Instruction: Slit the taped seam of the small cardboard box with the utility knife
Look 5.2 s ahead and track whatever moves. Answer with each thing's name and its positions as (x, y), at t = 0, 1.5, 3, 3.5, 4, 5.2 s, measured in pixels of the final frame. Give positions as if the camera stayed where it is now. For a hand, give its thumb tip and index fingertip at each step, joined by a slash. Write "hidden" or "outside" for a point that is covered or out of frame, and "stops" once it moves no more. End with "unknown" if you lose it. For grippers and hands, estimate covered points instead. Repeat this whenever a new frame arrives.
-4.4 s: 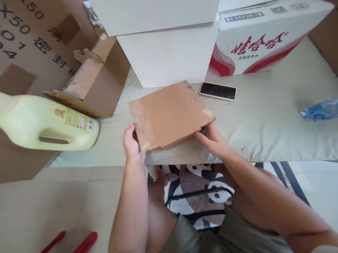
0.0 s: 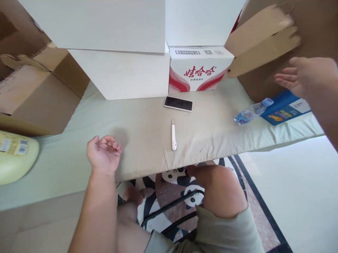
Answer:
small taped cardboard box: (37, 98) (47, 148) (131, 144) (133, 145) (130, 143) (138, 136)
left hand: (97, 134)/(108, 140) outside/(1, 196) (45, 157)/(84, 157) (105, 140)/(108, 136) (87, 141)/(91, 136) (104, 141)/(120, 141)
right hand: (284, 65)/(279, 65) (66, 154)/(64, 143) (163, 141)/(173, 117) (167, 145)/(157, 142) (161, 143)/(157, 136) (161, 153)/(154, 137)

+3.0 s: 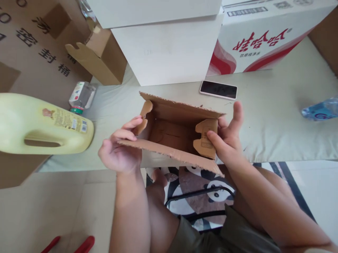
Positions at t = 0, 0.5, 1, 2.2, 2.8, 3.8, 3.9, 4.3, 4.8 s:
small taped cardboard box: (177, 132) (175, 133) (169, 130) (179, 123) (191, 127) (179, 143) stops
white utility knife: (210, 117) (210, 117) (210, 117) (210, 117) (210, 117) (210, 117) (207, 120) (211, 122) (206, 129)
left hand: (104, 138)/(133, 141) (147, 125)/(148, 121) (130, 124)/(133, 120) (145, 126)/(157, 127) (168, 139)/(164, 157) (147, 127)/(145, 116) stops
right hand: (209, 131)/(225, 101) (216, 136)/(198, 132) (202, 133)/(195, 125) (207, 146)/(196, 126) (212, 135)/(208, 114) unknown

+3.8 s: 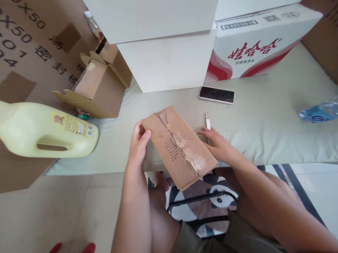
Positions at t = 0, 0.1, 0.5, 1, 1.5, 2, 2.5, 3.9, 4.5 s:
white utility knife: (208, 123) (205, 124) (209, 126) (204, 132) (202, 137) (198, 133) (198, 135) (213, 141) (225, 134)

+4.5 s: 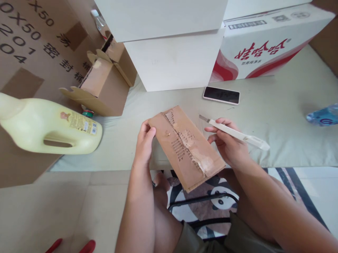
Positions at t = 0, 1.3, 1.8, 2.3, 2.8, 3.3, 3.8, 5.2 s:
white utility knife: (236, 134) (234, 144) (241, 152) (230, 149) (229, 149) (239, 156) (231, 193) (254, 185)
left hand: (153, 127)/(155, 122) (154, 126)/(155, 122) (154, 126)/(157, 122) (155, 126)/(157, 122) (151, 124)/(151, 132) (151, 126)/(157, 124) (149, 128)/(155, 128) (150, 127)/(155, 128)
right hand: (215, 130)/(216, 123) (212, 137)/(209, 134) (212, 143)/(211, 140) (210, 147)/(207, 145) (211, 148)/(207, 147) (215, 150)/(208, 141) (202, 175)/(204, 169) (215, 162)/(216, 173)

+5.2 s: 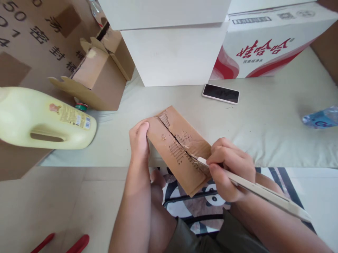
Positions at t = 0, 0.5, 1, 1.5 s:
white utility knife: (251, 186) (260, 186) (236, 179) (242, 179)
right hand: (212, 162)/(213, 173) (227, 163)/(228, 175) (201, 166)/(202, 164) (213, 173)/(206, 162)

